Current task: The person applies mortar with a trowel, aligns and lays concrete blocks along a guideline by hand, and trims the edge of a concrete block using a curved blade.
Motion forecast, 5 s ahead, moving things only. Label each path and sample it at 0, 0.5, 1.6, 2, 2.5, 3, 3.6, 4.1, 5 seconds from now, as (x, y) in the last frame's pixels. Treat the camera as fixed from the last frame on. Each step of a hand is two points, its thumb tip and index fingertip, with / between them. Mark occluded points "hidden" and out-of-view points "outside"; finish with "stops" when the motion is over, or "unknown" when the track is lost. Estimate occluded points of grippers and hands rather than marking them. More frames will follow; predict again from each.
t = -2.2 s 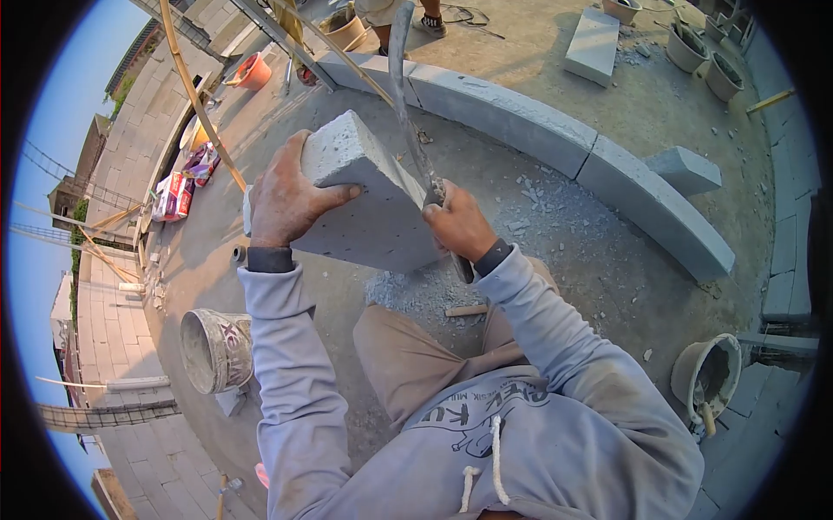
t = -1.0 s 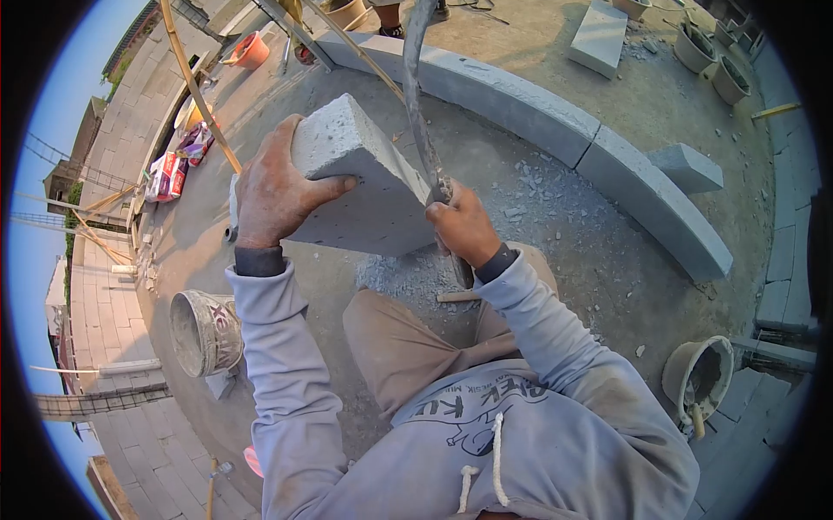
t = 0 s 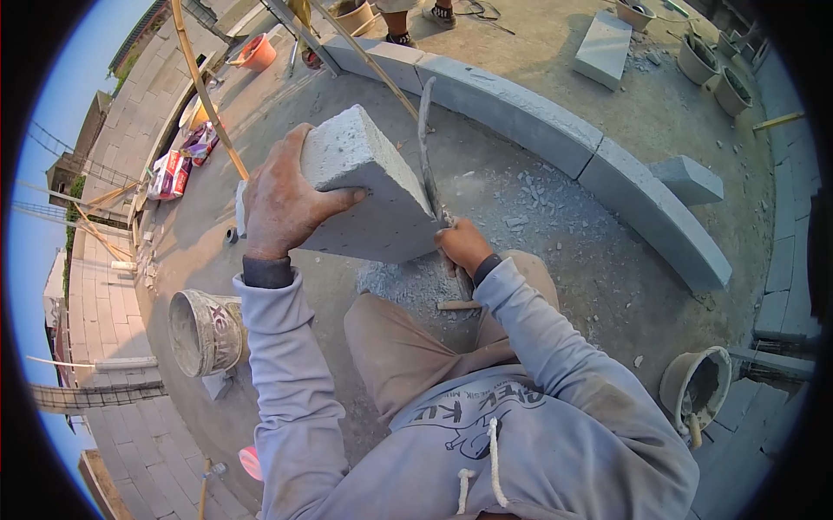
curved sickle blade: (428, 179) (423, 165) (438, 192) (434, 189) (440, 180) (425, 158) (430, 184) (429, 179) (437, 171)
right hand: (437, 235)/(438, 236) (439, 227)/(440, 227) (445, 243)/(446, 246) (444, 249)/(445, 250) (452, 248)/(449, 249) (438, 226)/(442, 220) (440, 233)/(440, 234) (441, 234)/(444, 237) (448, 232)/(446, 234)

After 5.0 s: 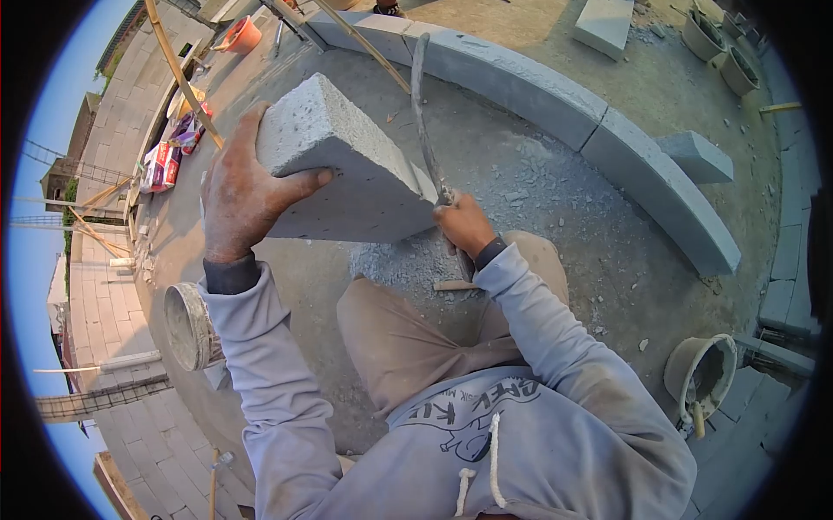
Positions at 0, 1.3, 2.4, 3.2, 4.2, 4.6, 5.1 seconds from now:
curved sickle blade: (424, 144) (429, 161) (420, 162) (423, 167) (419, 160) (425, 164) (434, 175)
right hand: (439, 211)/(437, 213) (444, 230)/(444, 229) (437, 216)/(439, 217) (440, 217)/(440, 216) (439, 220)/(440, 222) (445, 223)/(446, 227) (447, 224)/(447, 227)

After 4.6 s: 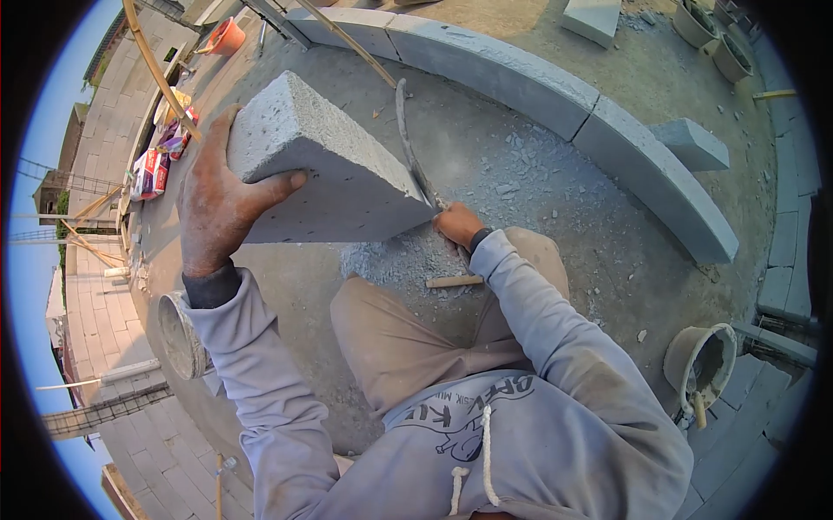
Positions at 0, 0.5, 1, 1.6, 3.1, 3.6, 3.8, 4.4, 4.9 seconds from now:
gray concrete block: (323, 168) (320, 166) (319, 162) (315, 157) (314, 165) (312, 161) stops
curved sickle blade: (411, 160) (421, 171) (410, 148) (416, 150) (406, 163) (428, 162) (442, 142) (424, 146) (410, 156)
left hand: (296, 180)/(240, 110) (295, 176)/(238, 108) (294, 177)/(239, 108) (294, 170)/(237, 102) (293, 155)/(245, 96) (292, 150)/(247, 94) stops
right hand: (434, 221)/(435, 225) (436, 221)/(437, 224) (430, 210)/(429, 209) (429, 207)/(430, 209) (430, 229)/(430, 227) (442, 226)/(442, 228) (443, 204)/(449, 205) (427, 216)/(427, 211) (424, 218)/(428, 211)

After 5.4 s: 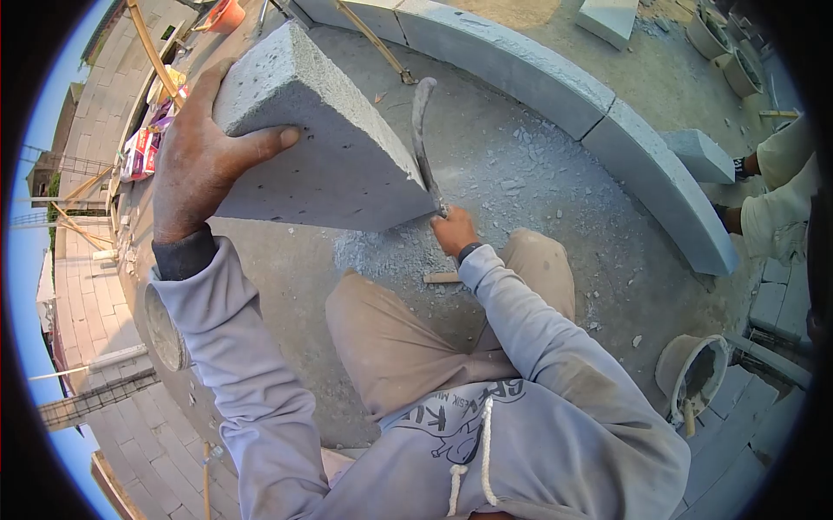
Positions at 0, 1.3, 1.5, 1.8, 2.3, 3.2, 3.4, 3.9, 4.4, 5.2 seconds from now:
curved sickle blade: (423, 161) (421, 144) (425, 131) (433, 134) (430, 119) (434, 127) (424, 150) (424, 136) (432, 133) (427, 117)
right hand: (435, 217)/(437, 213) (436, 205)/(439, 206) (436, 198)/(440, 192) (443, 197)/(442, 200) (434, 194)/(434, 198) (438, 193)/(441, 194) (440, 207)/(440, 211) (438, 204)/(438, 202) (439, 207)/(439, 205) (437, 189)/(435, 187)

